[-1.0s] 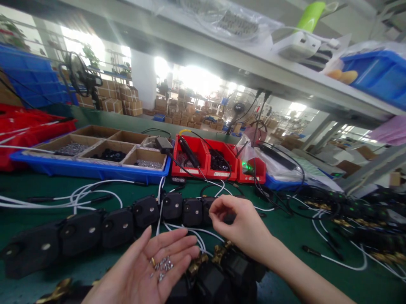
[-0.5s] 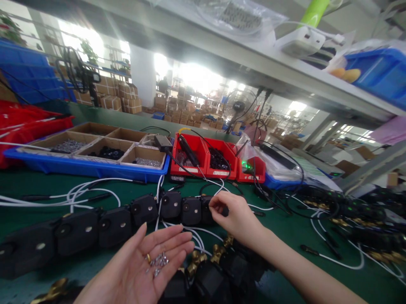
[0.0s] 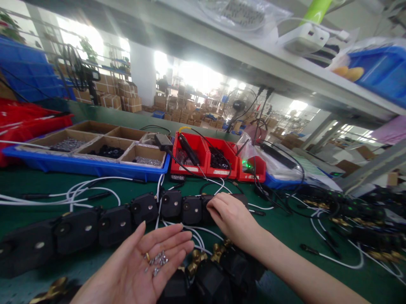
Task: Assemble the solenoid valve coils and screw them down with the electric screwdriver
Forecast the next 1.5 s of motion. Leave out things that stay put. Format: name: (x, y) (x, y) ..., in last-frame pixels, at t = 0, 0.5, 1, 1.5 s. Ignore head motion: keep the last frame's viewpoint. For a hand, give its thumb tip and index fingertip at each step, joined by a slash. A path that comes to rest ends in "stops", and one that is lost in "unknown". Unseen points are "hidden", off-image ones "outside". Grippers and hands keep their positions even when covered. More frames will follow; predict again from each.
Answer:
right hand: (211, 207)/(209, 211) (210, 206)/(209, 209) (223, 201)/(218, 203) (230, 205)/(227, 208)

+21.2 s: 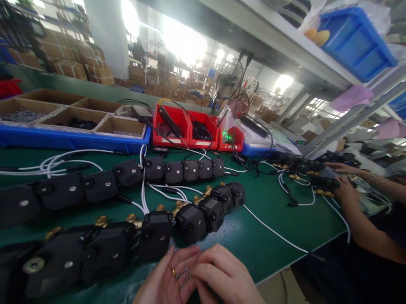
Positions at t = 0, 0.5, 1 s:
right hand: (198, 274)/(185, 281) (175, 271)/(174, 282) (203, 242)/(196, 248)

